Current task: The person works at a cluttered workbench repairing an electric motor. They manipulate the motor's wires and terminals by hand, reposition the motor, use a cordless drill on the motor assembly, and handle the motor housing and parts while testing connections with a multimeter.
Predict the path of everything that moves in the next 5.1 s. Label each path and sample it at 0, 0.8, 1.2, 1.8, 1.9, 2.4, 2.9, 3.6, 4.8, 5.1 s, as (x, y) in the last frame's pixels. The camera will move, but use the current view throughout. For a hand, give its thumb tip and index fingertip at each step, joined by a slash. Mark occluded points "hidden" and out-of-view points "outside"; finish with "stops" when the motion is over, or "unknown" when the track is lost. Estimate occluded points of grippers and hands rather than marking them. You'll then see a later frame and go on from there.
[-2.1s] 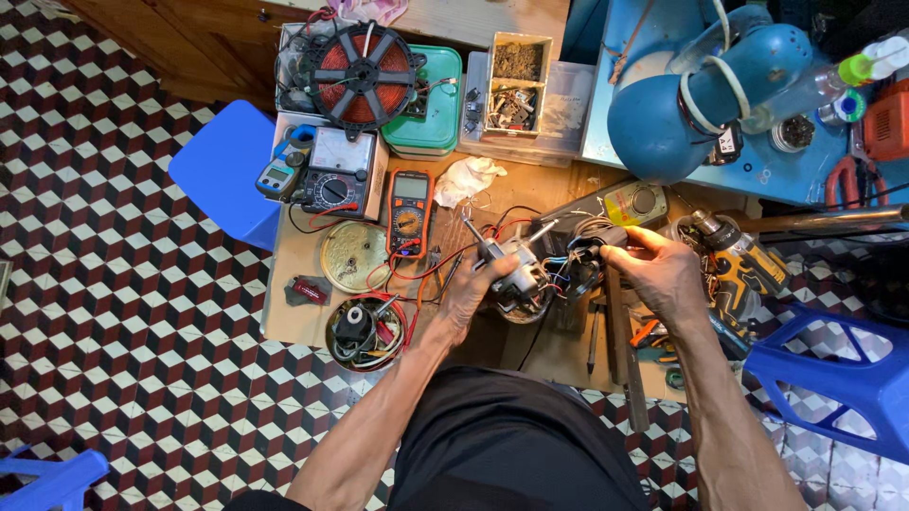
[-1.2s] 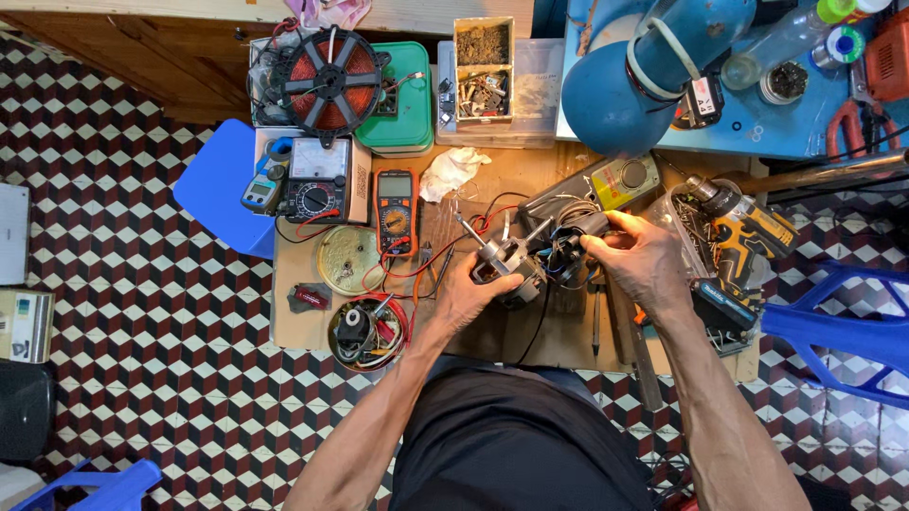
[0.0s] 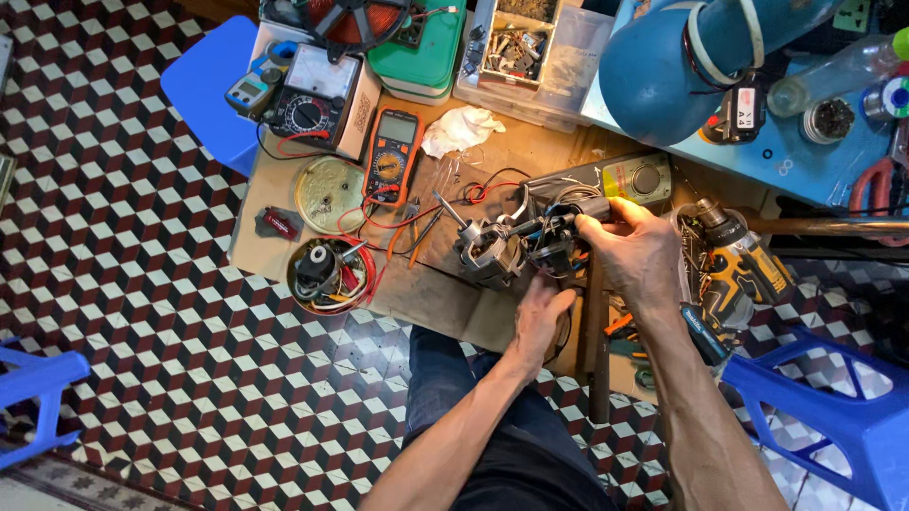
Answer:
black plastic motor housing with wires: (561, 234) (562, 222) (564, 219) (570, 224) (570, 223) stops
black cable: (562, 334) (562, 334) hidden hidden hidden hidden hidden hidden (521, 359) (527, 364)
left hand: (568, 296)/(558, 266) (546, 266)/(554, 257) (528, 276)/(525, 270) (528, 267)/(538, 267) (534, 275)/(544, 275) (545, 293)/(519, 285) (552, 276)/(540, 253) (541, 258)/(532, 238) (567, 267)/(552, 262) (601, 287)/(587, 272)

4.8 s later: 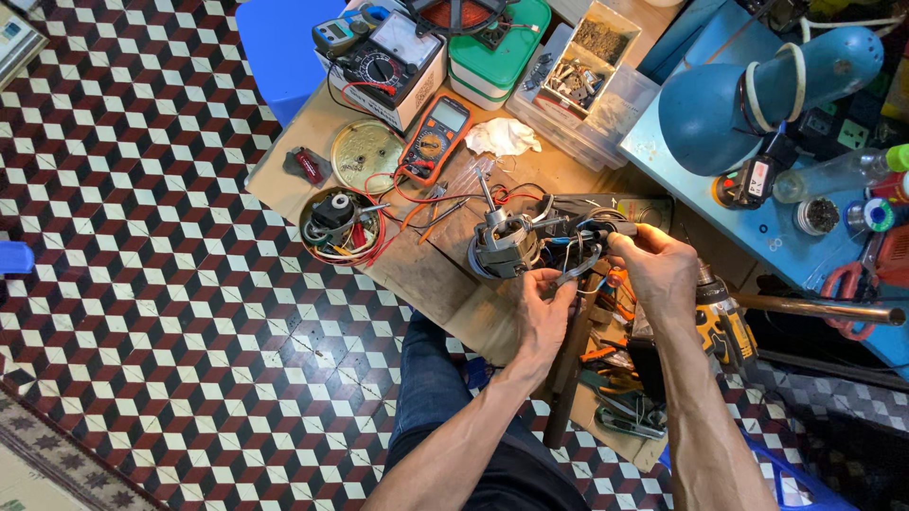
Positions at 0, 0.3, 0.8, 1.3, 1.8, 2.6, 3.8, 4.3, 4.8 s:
black cable: (500, 365) (508, 367) (481, 339) (455, 311) (569, 179) (432, 220) (435, 260) stops
left hand: (571, 285)/(557, 279) (601, 305)/(590, 292) (575, 279)/(573, 270) (529, 265)/(524, 243) (575, 127)/(574, 119) (527, 163)/(538, 120) (624, 289)/(616, 287) (605, 288)/(611, 284) (627, 272)/(624, 273)

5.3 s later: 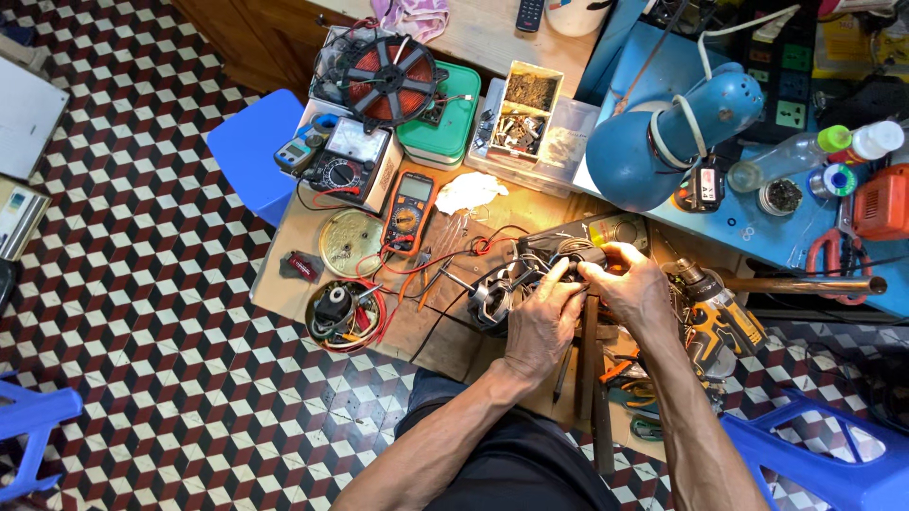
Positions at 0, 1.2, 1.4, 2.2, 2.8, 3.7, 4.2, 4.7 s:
left hand: (581, 295)/(576, 283) (583, 278)/(573, 274) (587, 276)/(580, 271) (571, 232)/(577, 225) (531, 272)/(532, 248) (564, 290)/(566, 291) (556, 299)/(561, 274) (525, 327)/(535, 323)

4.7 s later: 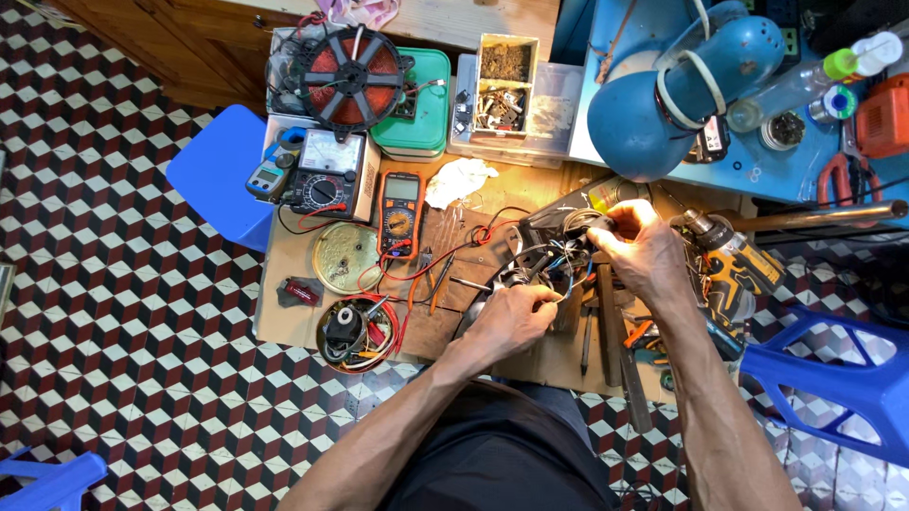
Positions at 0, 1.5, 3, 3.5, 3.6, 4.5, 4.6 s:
black plastic motor housing with wires: (579, 241) (574, 240) (574, 231) (572, 228) (571, 228) stops
left hand: (549, 308)/(556, 300) (581, 338)/(568, 312) (576, 265)/(564, 266) (567, 260)/(557, 254) (566, 260)/(559, 252) (572, 263)/(553, 254) (575, 270)/(558, 261)
right hand: (591, 233)/(609, 218) (587, 229)/(604, 223) (580, 213)/(599, 205) (575, 203)/(596, 195) (577, 203)/(597, 193) (575, 195)/(597, 186) (576, 195)/(597, 190)

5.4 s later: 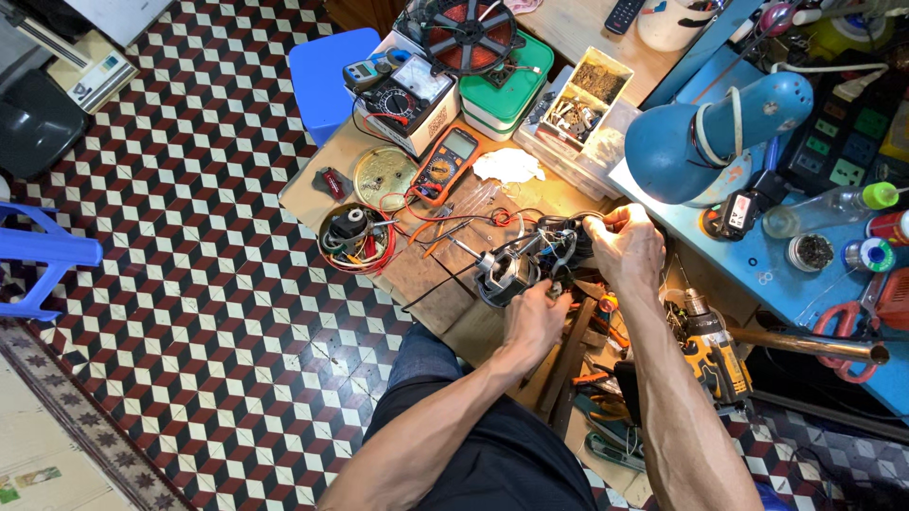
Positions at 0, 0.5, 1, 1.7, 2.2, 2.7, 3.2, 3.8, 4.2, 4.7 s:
metal electric motor with shaft: (506, 274) (505, 278) (495, 271) (501, 266) (495, 255) (501, 256) (503, 261) (495, 232) (502, 240) (506, 218)
left hand: (564, 297)/(549, 276) (516, 316)/(477, 292) (520, 313)/(484, 262) (522, 314)/(520, 271) (509, 303)/(512, 255) (506, 304)/(513, 262) (503, 305)/(516, 256) (505, 268)/(520, 252) (527, 290)/(504, 235) (515, 248)/(502, 228)
right hand: (588, 222)/(611, 226) (591, 224)/(613, 226) (593, 231)/(614, 232) (607, 236)/(622, 235) (605, 229)/(619, 227) (606, 231)/(618, 228) (596, 234)/(609, 232) (602, 246)/(616, 246) (597, 240)/(614, 242) (594, 244)/(610, 244)

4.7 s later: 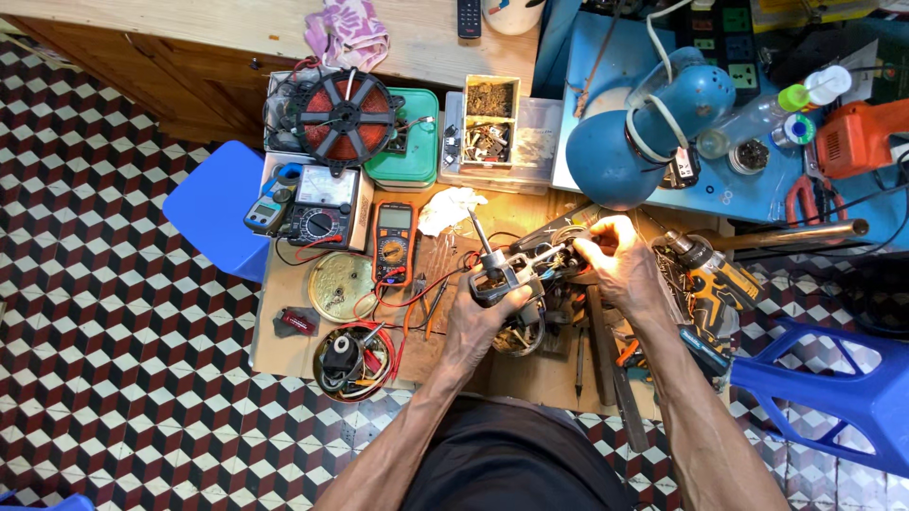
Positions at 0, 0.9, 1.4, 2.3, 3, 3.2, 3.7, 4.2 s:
left hand: (523, 296)/(489, 274) (536, 312)/(487, 252) (537, 307)/(490, 254) (537, 313)/(493, 259) (540, 311)/(499, 247) (540, 304)/(506, 241) (538, 309)/(501, 235) (536, 299)/(491, 236)
right hand: (579, 243)/(590, 234) (574, 237)/(589, 228) (572, 236)/(582, 232) (572, 245)/(589, 232) (579, 244)/(598, 234) (588, 245)/(607, 234) (593, 241)/(611, 228) (587, 237)/(610, 225)

